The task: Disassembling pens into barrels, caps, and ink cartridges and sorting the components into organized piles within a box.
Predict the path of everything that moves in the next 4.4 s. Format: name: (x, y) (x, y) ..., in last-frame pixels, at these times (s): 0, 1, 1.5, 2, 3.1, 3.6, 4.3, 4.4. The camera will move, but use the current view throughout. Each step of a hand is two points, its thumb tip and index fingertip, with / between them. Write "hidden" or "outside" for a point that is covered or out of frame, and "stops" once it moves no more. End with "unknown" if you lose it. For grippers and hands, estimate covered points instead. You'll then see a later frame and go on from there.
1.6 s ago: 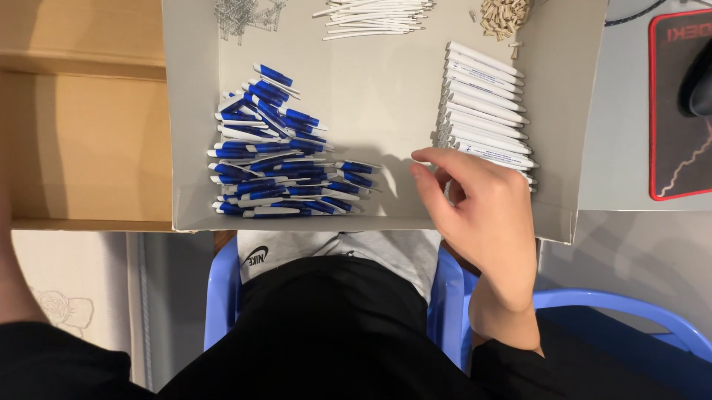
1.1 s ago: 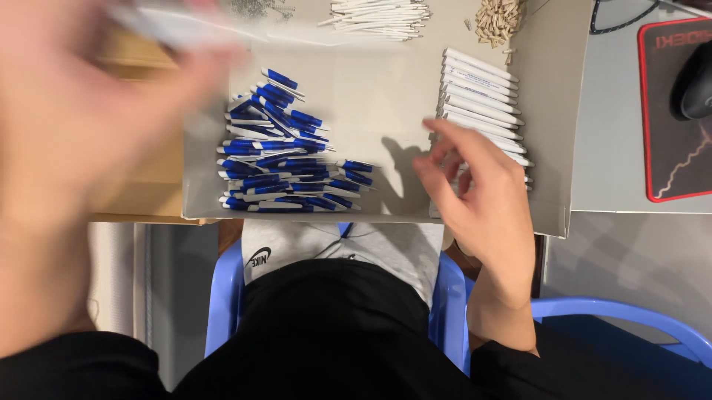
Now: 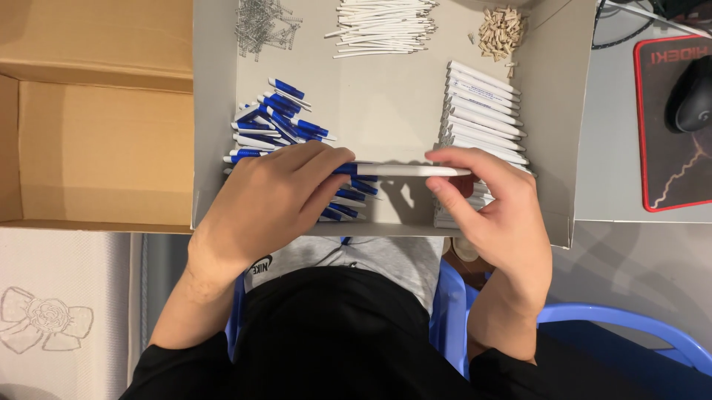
white pen barrel: (414, 170) (413, 175) (416, 188) (416, 191) (415, 180) (420, 172) (420, 174) (420, 177)
blue pen cap with white clip: (336, 169) (339, 171) (344, 181) (345, 189) (342, 176) stops
left hand: (341, 175)/(345, 163) (346, 179)/(346, 154) (349, 178)/(343, 177) (355, 190)/(335, 185) (343, 177)/(347, 170) stops
right hand: (433, 178)/(430, 164) (447, 165)/(447, 207) (447, 178)/(449, 218) (452, 180)/(456, 217) (456, 170)/(450, 205) (446, 175)/(448, 177) (449, 178)/(446, 179) (457, 174)/(451, 190)

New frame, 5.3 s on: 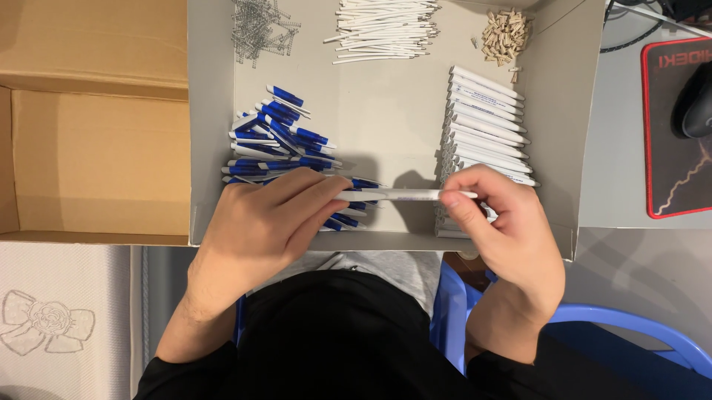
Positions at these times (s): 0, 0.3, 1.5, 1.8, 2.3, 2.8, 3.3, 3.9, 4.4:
white pen barrel: (421, 194) (421, 194) (419, 201) (418, 197) (417, 196) (428, 190) (441, 179) (449, 173) (433, 190)
blue pen cap with white clip: (342, 196) (341, 196) (342, 199) (341, 197) (340, 199) (335, 195) (319, 174) (304, 164) (342, 196)
left hand: (335, 197)/(342, 186) (337, 196)/(343, 186) (336, 199)/(342, 187) (336, 200)/(340, 187) (337, 201)/(341, 189) (335, 198)/(343, 182) (317, 182)/(320, 165) (309, 180)/(305, 156) (328, 199)/(351, 180)
right hand: (447, 194)/(448, 204) (448, 202)/(434, 190) (451, 190)/(434, 216) (437, 203)/(437, 198) (440, 199)/(433, 197) (444, 197)/(425, 186) (459, 185)/(444, 180) (468, 182)/(454, 176) (447, 193)/(430, 183)

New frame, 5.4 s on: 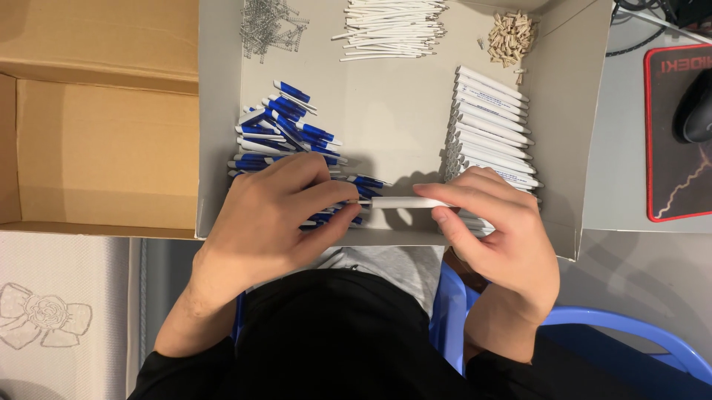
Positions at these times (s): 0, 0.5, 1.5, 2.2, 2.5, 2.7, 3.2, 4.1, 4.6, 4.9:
white pen barrel: (421, 202) (434, 195) (484, 176) (482, 184) (529, 165) (511, 153) (494, 182) hidden hidden hidden
blue pen cap with white clip: (329, 208) (307, 197) (254, 171) (247, 172) (247, 170) (251, 168) (257, 169) (232, 173) (218, 176) hidden
thin white ink cartridge: (365, 202) (371, 189) (352, 168) (353, 171) (354, 169) (357, 164) (360, 167) (364, 171) (305, 161) (295, 160)
small metal spring: hidden hidden (406, 167) (405, 172) (405, 168) (406, 164) (409, 166) (413, 174) (369, 78) (312, 36)
left hand: (351, 199)/(350, 202) (318, 179)/(323, 183) (287, 161)/(294, 166) (279, 163)/(288, 167) (279, 162)/(288, 165) (284, 160)/(289, 161) (287, 160)/(295, 162) (297, 163)/(303, 165) (243, 167)/(241, 164) (238, 166)/(239, 166)
right hand: (437, 206)/(421, 194) (452, 198)/(437, 185) (494, 188)/(486, 167) (496, 198)/(491, 172) (546, 169)/(535, 159) (530, 162)/(523, 146) (521, 185)/(520, 179) (420, 174)/(416, 178) (378, 79)/(378, 84) (327, 37)/(324, 38)

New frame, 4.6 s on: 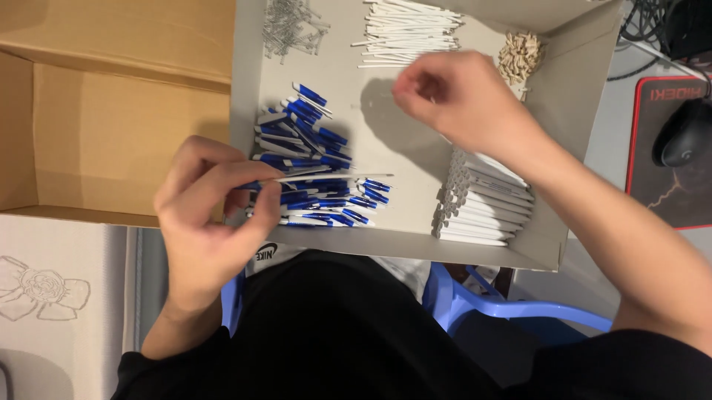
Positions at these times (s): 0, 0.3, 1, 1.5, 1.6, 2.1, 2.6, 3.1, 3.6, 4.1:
blue pen cap with white clip: (254, 186) hidden hidden hidden (292, 174) (317, 187) (333, 193) (326, 202) (346, 186) (334, 183)
thin white ink cartridge: (333, 176) (323, 173) (312, 143) (395, 86) (404, 59) hidden hidden hidden hidden hidden
small metal spring: (390, 93) (336, 44) hidden hidden hidden hidden hidden hidden hidden hidden
left hand: (277, 178)/(274, 175) (271, 176)/(272, 176) (265, 149)/(267, 151) (310, 162)/(308, 156) (314, 167)/(311, 164) (330, 187)/(326, 179) (351, 206)/(343, 184) (354, 219)/(333, 191) (345, 194)/(352, 162) (336, 190)/(340, 167)
right hand: (399, 95)/(398, 99) (351, 46)/(348, 48) (324, 97)/(318, 114) (423, 91)/(421, 92) (432, 59)/(435, 55) (416, 57)/(434, 57) (355, 195)/(357, 182) (352, 209)/(356, 193) (355, 208)/(348, 193) (370, 194)/(370, 199)

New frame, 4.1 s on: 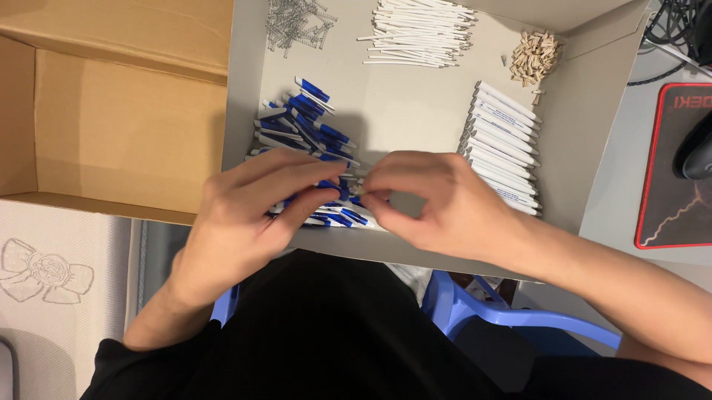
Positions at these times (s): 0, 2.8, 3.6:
right hand: (365, 197)/(366, 202) (516, 208)/(505, 206) (434, 222)/(428, 201)

